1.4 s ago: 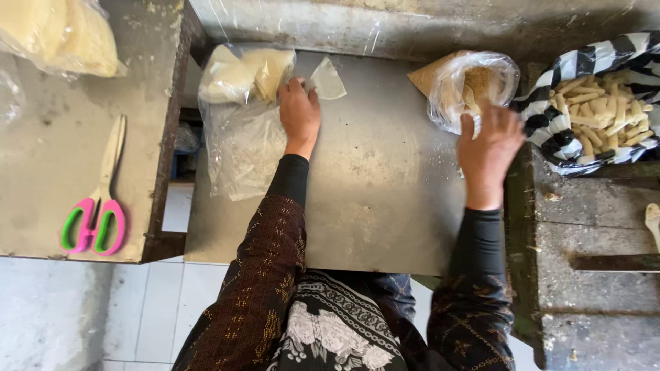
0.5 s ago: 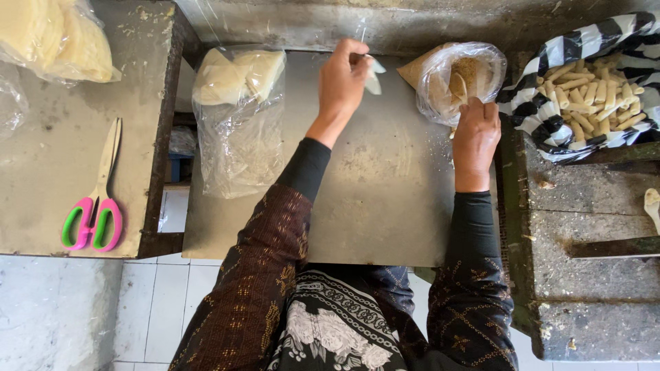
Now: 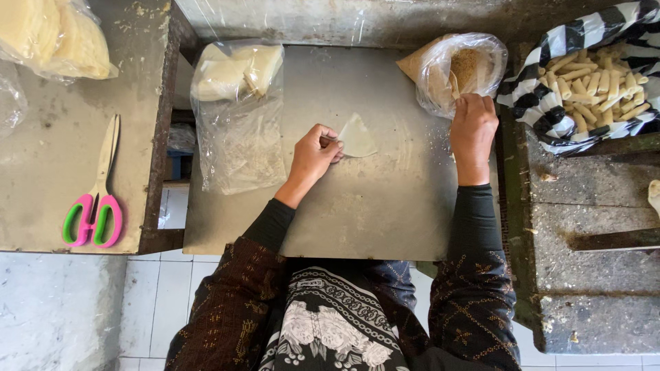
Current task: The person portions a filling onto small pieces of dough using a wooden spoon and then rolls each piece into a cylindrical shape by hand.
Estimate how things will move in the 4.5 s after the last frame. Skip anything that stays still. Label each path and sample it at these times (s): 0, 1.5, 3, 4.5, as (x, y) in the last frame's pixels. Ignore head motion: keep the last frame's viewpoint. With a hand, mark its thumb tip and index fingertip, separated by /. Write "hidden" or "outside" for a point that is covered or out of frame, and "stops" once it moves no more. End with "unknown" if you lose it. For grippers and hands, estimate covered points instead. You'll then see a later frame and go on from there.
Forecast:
thin pale dough wrapper: (357, 138) (347, 146) (345, 146) (346, 140)
small wooden spoon: (455, 88) (356, 148) (460, 94) (449, 95)
left hand: (340, 142)/(335, 138) (327, 147)/(324, 144) (328, 148)/(324, 145) (336, 151)/(334, 139)
right hand: (461, 99)/(464, 97) (374, 151)/(371, 145) (473, 105)/(468, 104) (355, 154)/(351, 147)

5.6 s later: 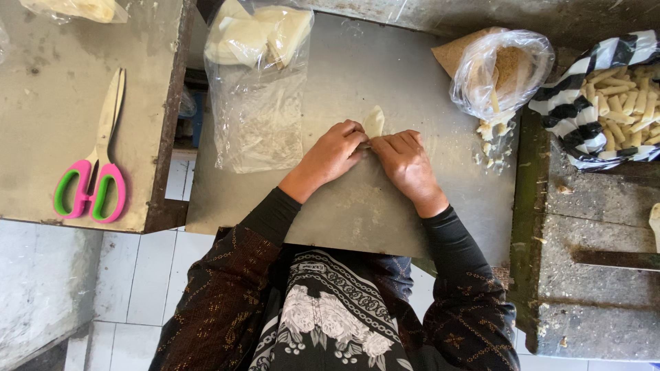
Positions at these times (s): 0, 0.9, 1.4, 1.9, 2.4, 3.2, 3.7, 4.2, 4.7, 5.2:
thin pale dough wrapper: (372, 128) (373, 132) (373, 128) (375, 124) (375, 121) (374, 115) (373, 102) (374, 97) (482, 93) (629, 88)
left hand: (366, 153)/(365, 142) (366, 129)/(363, 120) (366, 136)/(362, 131) (368, 126)/(361, 124) (368, 125)/(361, 121) (366, 114)/(360, 112) (361, 110)/(366, 98) (358, 109)/(365, 94) (352, 115)/(355, 98) (259, 193)/(252, 185)
right hand: (377, 149)/(375, 142) (377, 134)/(376, 130) (374, 137)/(375, 131) (374, 135)/(376, 128) (378, 129)/(377, 124) (381, 127)/(380, 115) (371, 112)/(385, 82) (383, 100)/(386, 94) (652, 84)/(642, 86) (382, 133)/(378, 125)

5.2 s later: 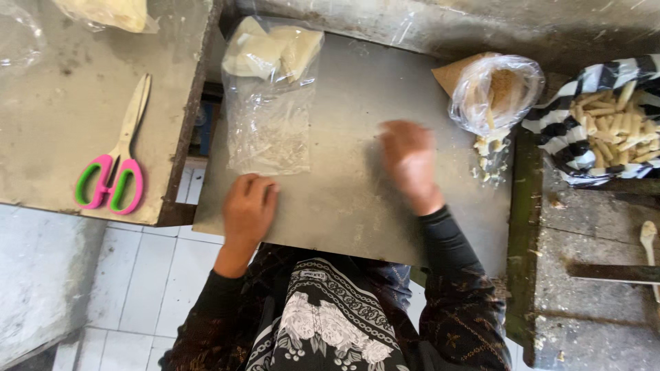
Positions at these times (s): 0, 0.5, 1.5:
left hand: (277, 186)/(272, 178) (263, 169)/(250, 149) (243, 165)/(238, 162)
right hand: (394, 135)/(391, 127) (357, 150)/(358, 144) (281, 143)/(280, 138)

